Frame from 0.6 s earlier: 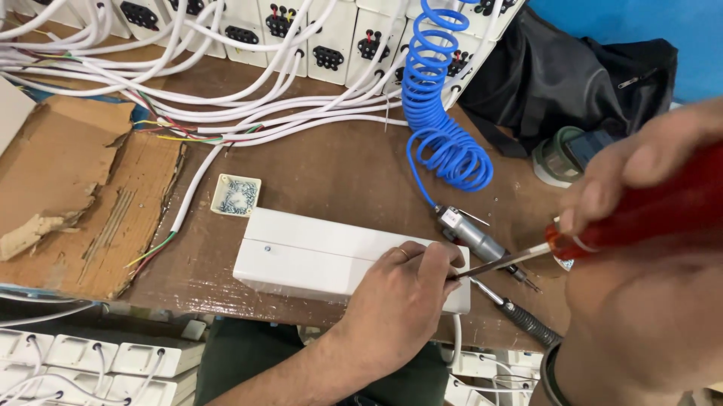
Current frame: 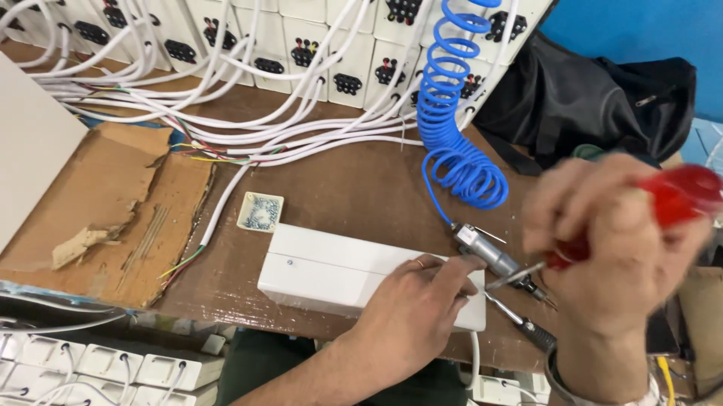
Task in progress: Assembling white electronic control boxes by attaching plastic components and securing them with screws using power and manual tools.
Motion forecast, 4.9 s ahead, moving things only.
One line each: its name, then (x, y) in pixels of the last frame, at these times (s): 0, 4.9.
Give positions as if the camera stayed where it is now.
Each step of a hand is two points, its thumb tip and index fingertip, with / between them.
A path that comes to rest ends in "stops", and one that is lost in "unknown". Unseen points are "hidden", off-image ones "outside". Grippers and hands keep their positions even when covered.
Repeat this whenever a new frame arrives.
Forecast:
white control box with cable: (367, 276) (355, 292)
red-handled screwdriver: (599, 237) (431, 240)
left hand: (464, 301)/(472, 265) (280, 287)/(281, 266)
right hand: (646, 197)/(583, 239) (515, 122)/(497, 159)

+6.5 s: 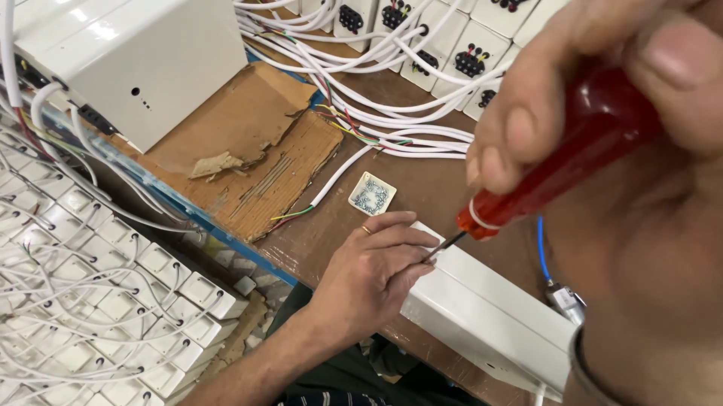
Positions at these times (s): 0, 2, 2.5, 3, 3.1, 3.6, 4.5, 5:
red-handled screwdriver: (537, 175) (502, 295) (367, 203) (320, 170) stops
silver pneumatic screwdriver with blue hose: (568, 304) (568, 304) (568, 304) (568, 304) (568, 304) (568, 304) (568, 304) (597, 340)
left hand: (426, 269)/(430, 261) (476, 298)/(507, 278) unknown
right hand: (630, 59)/(536, 125) (413, 343)/(450, 314) outside outside/(721, 400) outside/(705, 397) outside outside (592, 370)/(618, 328)

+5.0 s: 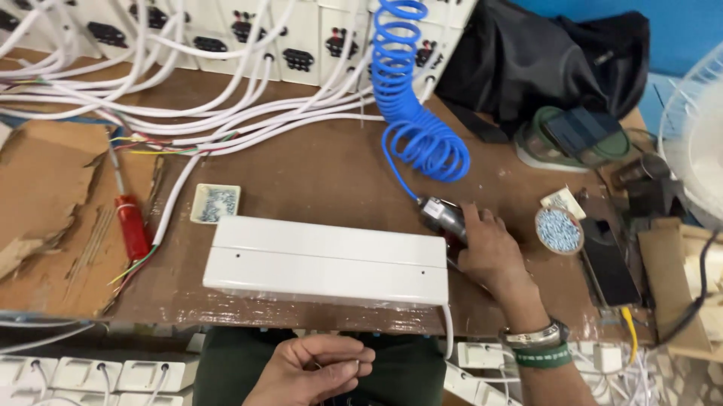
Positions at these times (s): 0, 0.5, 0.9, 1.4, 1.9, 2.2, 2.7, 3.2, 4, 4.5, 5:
white control box with cable: (328, 262) (328, 262) (328, 262) (328, 262) (328, 262) (328, 262) (328, 262) (311, 263) (313, 255) (318, 252) (317, 249)
silver pneumatic screwdriver with blue hose: (458, 223) (559, 217) (534, 319) (532, 305) (535, 322) (555, 311) (507, 263) (484, 253) (467, 242) (457, 240) (456, 232)
small silver screw: (358, 362) (375, 353) (392, 345) (393, 342) (407, 340) (403, 335) (404, 276) hidden hidden hidden hidden
left hand: (346, 362)/(356, 342) (370, 358)/(381, 360) (377, 348)/(389, 336) (379, 347)/(392, 337) (387, 346)/(399, 333) (403, 353)/(408, 313) (406, 361)/(395, 348) (395, 300)/(391, 272) (388, 284)/(390, 277) (404, 291)/(389, 278) (400, 285)/(389, 274)
right hand: (468, 249)/(470, 203) (549, 237)/(527, 209) (599, 292)/(553, 267) (560, 247)/(529, 290) (571, 303)/(541, 296) (577, 311)/(567, 314) (531, 246)/(526, 220) (494, 253)/(504, 204) (430, 241)/(464, 208) (428, 237)/(455, 212) (433, 236)/(451, 212)

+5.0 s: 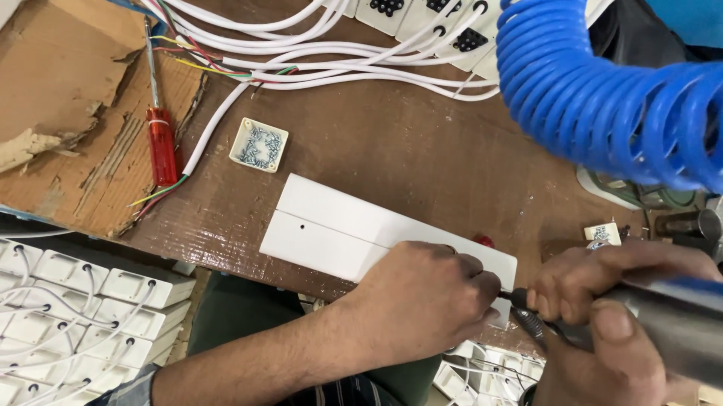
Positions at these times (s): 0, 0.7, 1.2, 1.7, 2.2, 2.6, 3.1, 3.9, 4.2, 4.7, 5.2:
white control box with cable: (386, 242) (385, 241) (385, 242) (386, 241) (385, 241) (386, 241) (382, 257) (327, 283) stops
silver pneumatic screwdriver with blue hose: (650, 325) (636, 321) (644, 319) (648, 319) (647, 316) (655, 322) (684, 316) (551, 371) (506, 399) (499, 355) (476, 355)
left hand: (487, 319)/(470, 300) (488, 318)/(469, 301) (489, 316)/(468, 300) (490, 319)/(469, 299) (492, 320)/(470, 296) (492, 320)/(473, 297) (488, 315)/(492, 281) (169, 354)/(199, 314) (261, 358)/(289, 328) (285, 383)/(294, 352) (284, 378)/(288, 311)
right hand: (599, 309)/(610, 277) (573, 306)/(589, 281) (587, 304)/(608, 273) (589, 299)/(605, 281) (585, 302)/(604, 278) (597, 304)/(606, 286) (654, 286)/(666, 256) (469, 375)/(540, 353) outside/(503, 367) (519, 323)/(491, 337) (545, 328)/(495, 294)

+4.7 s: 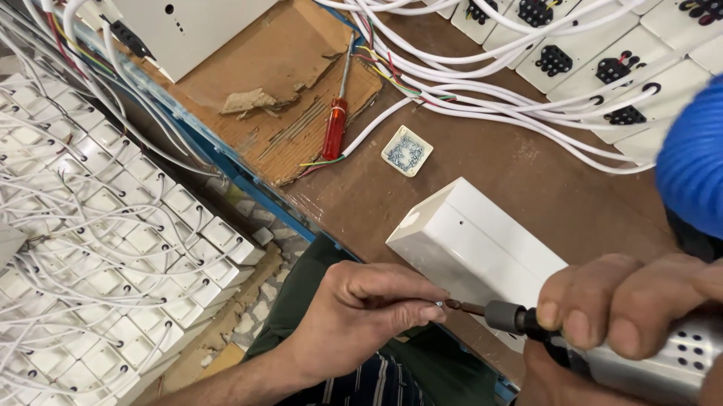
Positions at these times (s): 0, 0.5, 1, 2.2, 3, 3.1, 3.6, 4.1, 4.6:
white control box with cable: (486, 254) (486, 254) (497, 265) (495, 248) (485, 249) (483, 250) (490, 254) (507, 277) (524, 286)
silver pneumatic screwdriver with blue hose: (655, 352) (634, 343) (632, 286) (578, 169) (548, 189) (549, 189) (582, 178) (655, 176) outside
small silver screw: (438, 303) (444, 301) (464, 260) (459, 207) (456, 207) (455, 206) (459, 205) hidden hidden
left hand: (429, 318)/(441, 299) (433, 312)/(447, 265) (457, 268)/(470, 206) (463, 220)/(448, 147) (460, 220)/(447, 146) (460, 220)/(448, 146) (464, 221)/(449, 145) (469, 228)/(453, 155) (458, 236)/(453, 188)
right hand: (690, 325)/(645, 339) (722, 331)/(672, 295) (696, 278)/(647, 252) (650, 180)/(596, 126) (600, 183)/(589, 159) (599, 184)/(591, 149) (573, 168)/(605, 124) (564, 153)/(628, 109) outside

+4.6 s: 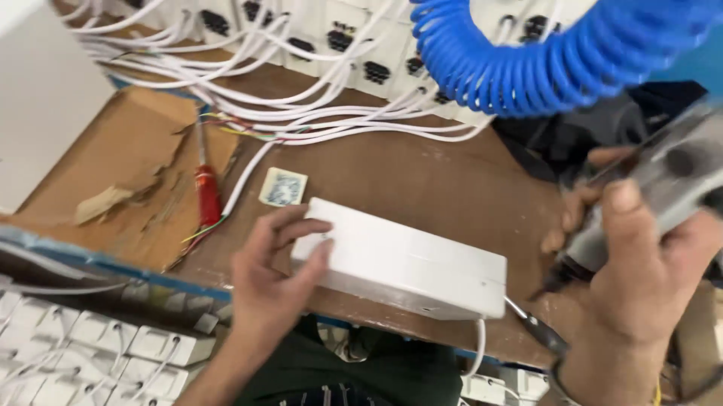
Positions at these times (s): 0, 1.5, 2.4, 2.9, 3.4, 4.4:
white control box with cable: (401, 262) (399, 286) (436, 254) (429, 261) (425, 266) (465, 259)
silver pneumatic screwdriver with blue hose: (638, 197) (522, 249) stops
left hand: (327, 246)/(306, 208) (336, 300)/(333, 236) (355, 275)/(342, 202) (227, 405)/(217, 260) unknown
right hand: (606, 186)/(600, 176) (457, 326)/(476, 294) unknown

